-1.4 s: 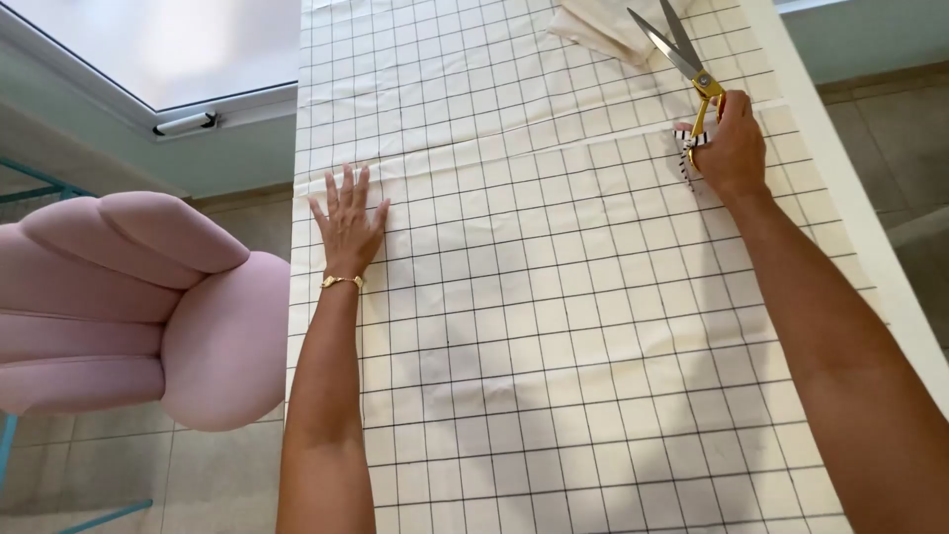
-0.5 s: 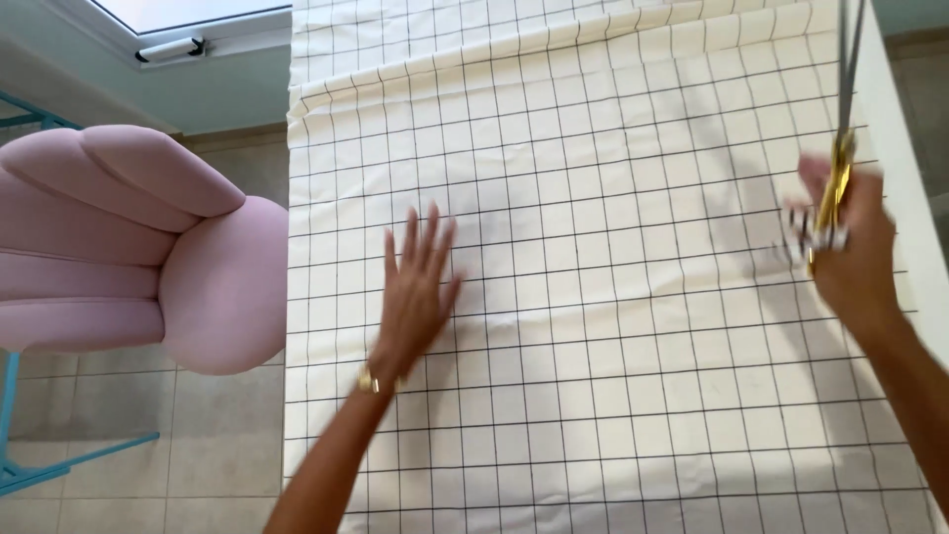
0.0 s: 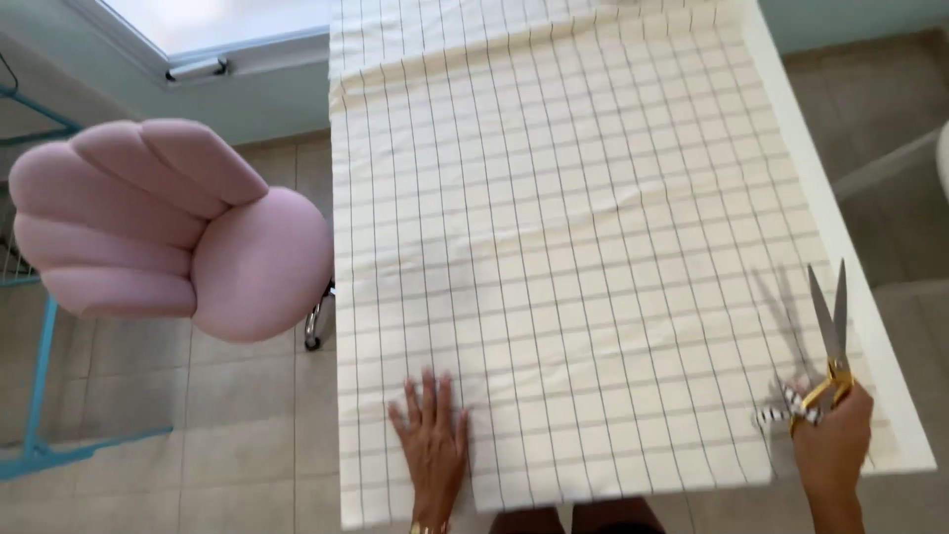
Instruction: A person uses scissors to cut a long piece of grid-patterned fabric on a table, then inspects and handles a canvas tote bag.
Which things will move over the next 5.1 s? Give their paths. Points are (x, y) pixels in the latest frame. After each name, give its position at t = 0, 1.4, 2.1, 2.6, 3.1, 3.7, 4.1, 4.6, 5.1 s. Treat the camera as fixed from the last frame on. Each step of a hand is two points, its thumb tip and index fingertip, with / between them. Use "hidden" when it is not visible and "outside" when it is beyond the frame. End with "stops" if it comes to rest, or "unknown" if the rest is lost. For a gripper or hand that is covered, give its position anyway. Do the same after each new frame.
gold-handled scissors with striped ribbon: (836, 368) (866, 444) (833, 388) (841, 382) (836, 379) (702, 409) (586, 388) outside outside
cream grid-patterned fabric: (578, 252) (588, 273) (589, 252) (589, 251) (594, 292) (597, 298) (594, 301) (590, 342) (589, 366)
left hand: (465, 410)/(442, 372) (567, 481)/(577, 485) (566, 474)/(576, 471) (572, 480)/(579, 483) (574, 483)/(582, 487) (584, 487)/(583, 481) (584, 483)/(584, 481) (583, 487)/(583, 485) (593, 491)/(588, 483)
right hand: (786, 388)/(835, 380) (822, 459)/(876, 441) (800, 415)/(851, 387) (804, 408)/(859, 382) (800, 398)/(854, 378) (702, 448)/(681, 462) (574, 418)/(581, 435) outside outside

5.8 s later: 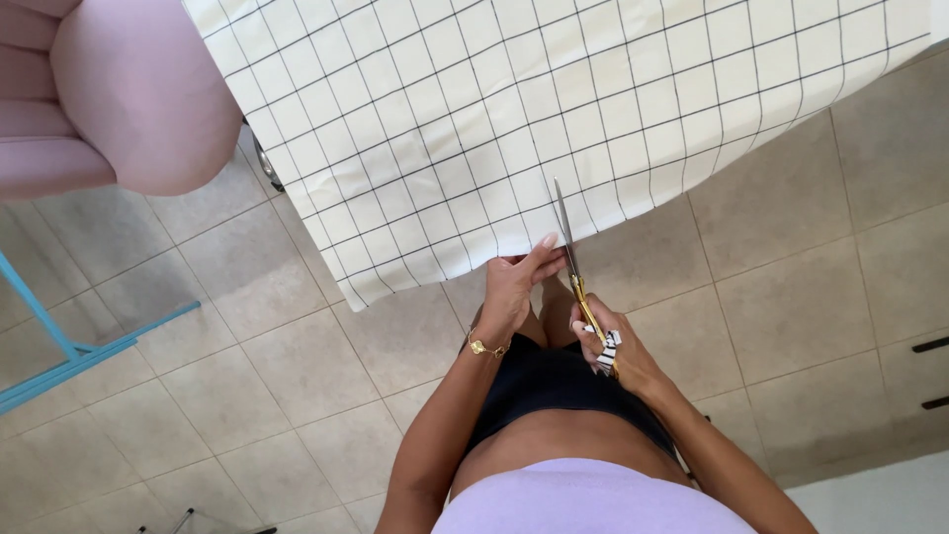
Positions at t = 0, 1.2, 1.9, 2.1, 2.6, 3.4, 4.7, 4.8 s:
gold-handled scissors with striped ribbon: (577, 283) (579, 289) (573, 261) (571, 261) (572, 264) (567, 246) (558, 240) (555, 233)
right hand: (571, 321)/(570, 327) (572, 331)/(581, 337) (568, 298)/(574, 313) (568, 298)/(573, 312) (567, 309)/(572, 314) (559, 285)/(566, 295) (550, 281)/(556, 296) (547, 272)/(551, 288)

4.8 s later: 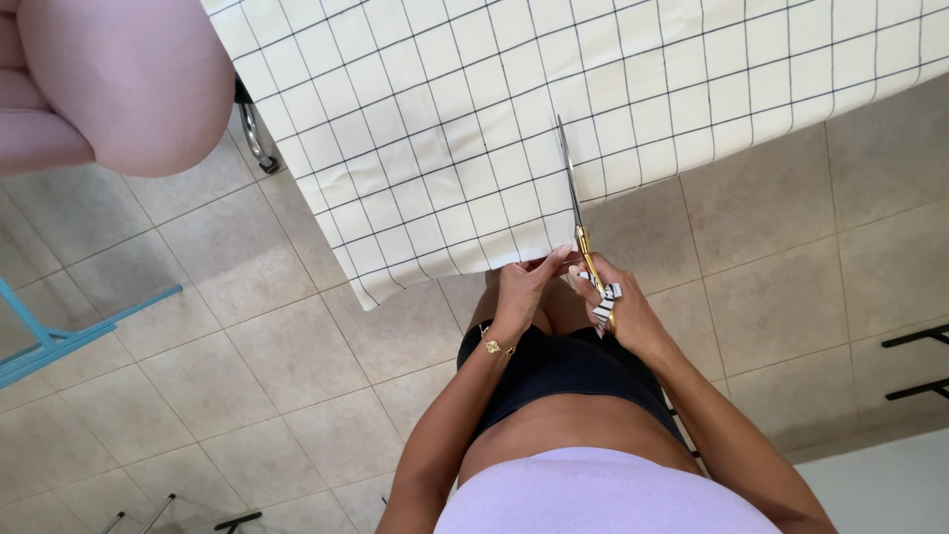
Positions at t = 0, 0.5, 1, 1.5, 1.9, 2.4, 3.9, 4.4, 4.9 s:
gold-handled scissors with striped ribbon: (581, 236) (579, 223) (598, 209) (631, 201) (629, 204) (587, 218) (583, 213) (581, 203) (577, 188)
cream grid-patterned fabric: (541, 114) (538, 97) (480, 26) (410, 52) (434, 62) (503, 25) (527, 44) stops
left hand: (573, 246)/(570, 251) (532, 253)/(531, 242) (328, 255)/(366, 229) (292, 227)/(287, 222) (313, 269)/(291, 256) (512, 270)/(543, 246) (538, 238)/(570, 214) stops
right hand: (572, 276)/(575, 292) (568, 256)/(570, 278) (596, 237)/(601, 260) (641, 222)/(634, 255) (639, 226)/(624, 254) (586, 248)/(583, 271) (571, 259)/(581, 273) (569, 249)/(580, 263) (565, 238)/(574, 249)

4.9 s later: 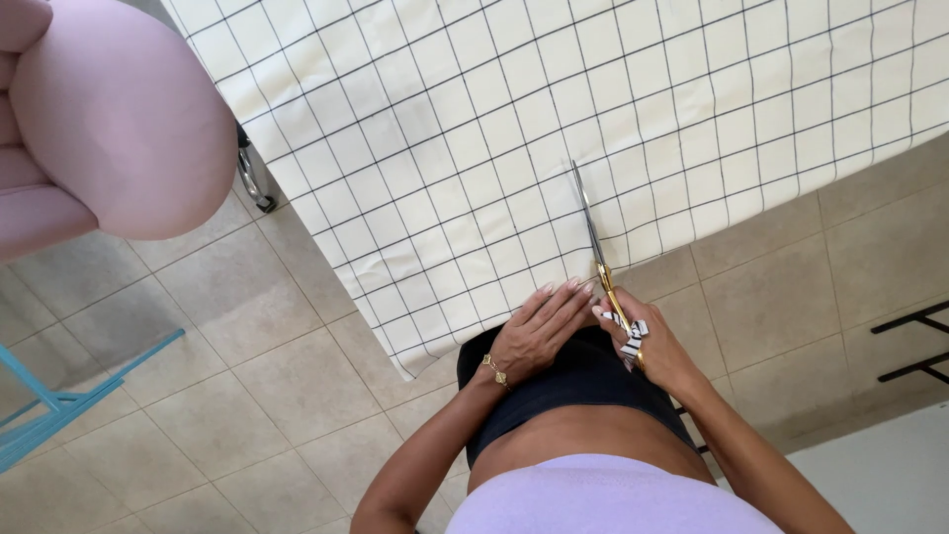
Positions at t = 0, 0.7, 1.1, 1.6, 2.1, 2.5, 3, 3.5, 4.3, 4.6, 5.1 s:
gold-handled scissors with striped ribbon: (602, 270) (602, 262) (599, 251) (598, 252) (588, 224) (589, 227) (583, 204) (583, 202) (580, 182) stops
cream grid-patterned fabric: (546, 144) (541, 143) (537, 143) (538, 139) (538, 136) (537, 136) (539, 134) (539, 131) (540, 35) (532, 26) (520, 22)
left hand: (567, 325)/(600, 302) (565, 328)/(599, 302) (564, 326)/(598, 302) (564, 326)/(597, 302) (564, 327)/(598, 301) (565, 326)/(597, 302) (565, 326)/(597, 302) (568, 328)/(601, 299) (589, 307)/(594, 268) (585, 291)/(598, 262) (578, 279)/(595, 264)
right hand: (594, 318)/(604, 327) (592, 305)/(601, 318) (588, 295)/(601, 308) (588, 295)/(601, 310) (580, 267)/(583, 280) (579, 272)/(589, 282) (574, 245)/(578, 256) (571, 244)/(578, 257) (562, 220)/(574, 240) (562, 217)/(575, 230) (574, 230)/(585, 236)

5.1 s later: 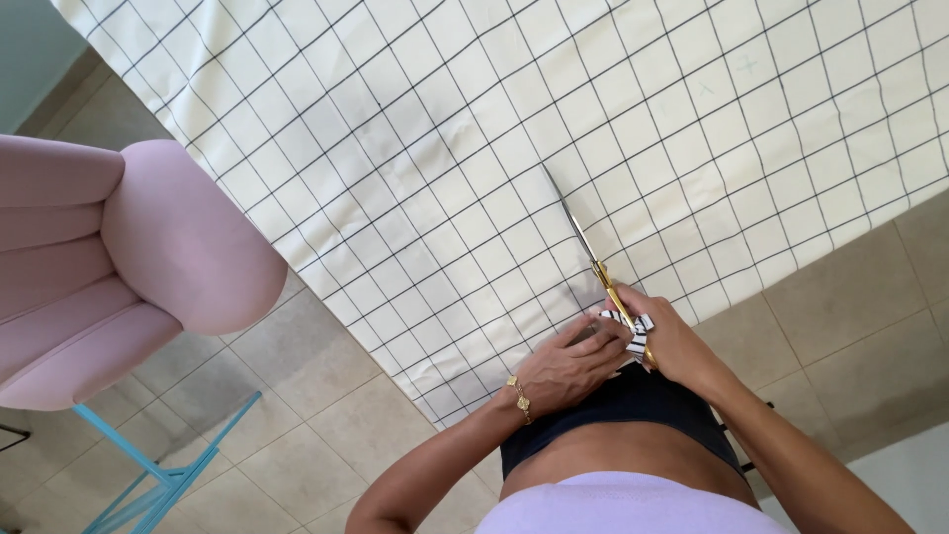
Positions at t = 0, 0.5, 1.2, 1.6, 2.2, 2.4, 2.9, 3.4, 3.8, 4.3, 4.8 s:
gold-handled scissors with striped ribbon: (601, 270) (591, 248) (580, 229) (575, 219) (565, 202) (559, 193) (556, 187) (544, 162) (543, 162) (541, 154) (527, 127)
cream grid-patterned fabric: (526, 171) (522, 172) (509, 161) stops
left hand: (618, 369)/(633, 350) (611, 364)/(634, 347) (608, 361)/(637, 346) (608, 361)/(636, 347) (604, 361)/(636, 347) (604, 360)/(638, 347) (605, 358)/(639, 347) (604, 361)/(639, 346) (604, 358)/(639, 344) (593, 319)/(628, 301) (586, 319)/(629, 305)
right hand: (608, 322)/(619, 324) (583, 291)/(599, 299) (575, 276)/(592, 286) (570, 261)/(585, 275) (564, 243)/(576, 258) (556, 232)/(566, 249) (550, 226)/(565, 243) (534, 196)/(553, 222) (556, 201)/(551, 213) (542, 185)/(548, 205) (516, 161)/(540, 192)

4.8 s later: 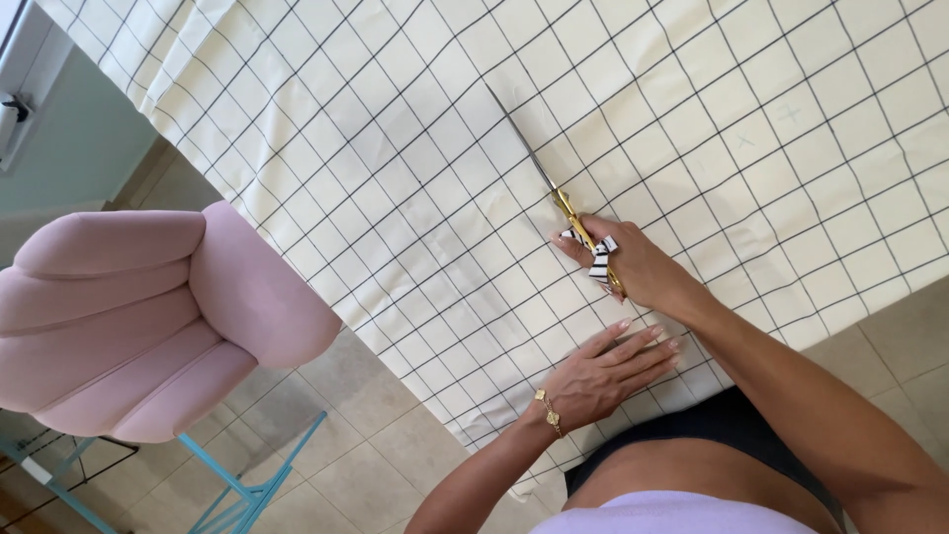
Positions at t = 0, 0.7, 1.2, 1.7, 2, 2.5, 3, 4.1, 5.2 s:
gold-handled scissors with striped ribbon: (560, 200) (546, 178) (544, 175) (528, 151) (528, 146) (527, 143) (516, 121) (495, 90) (472, 63)
left hand: (634, 373)/(677, 359) (636, 373)/(680, 358) (634, 372)/(680, 358) (637, 373)/(681, 359) (631, 369)/(681, 359) (633, 370)/(683, 358) (636, 372)/(683, 358) (635, 372)/(682, 359) (599, 305)/(638, 281)
right hand: (551, 235)/(577, 258) (535, 214)/(562, 241) (537, 211)/(563, 236) (518, 184)/(544, 216) (516, 182)/(519, 193) (518, 184)/(548, 202) (499, 154)/(517, 175) (479, 122)/(506, 150) (462, 96)/(497, 133)

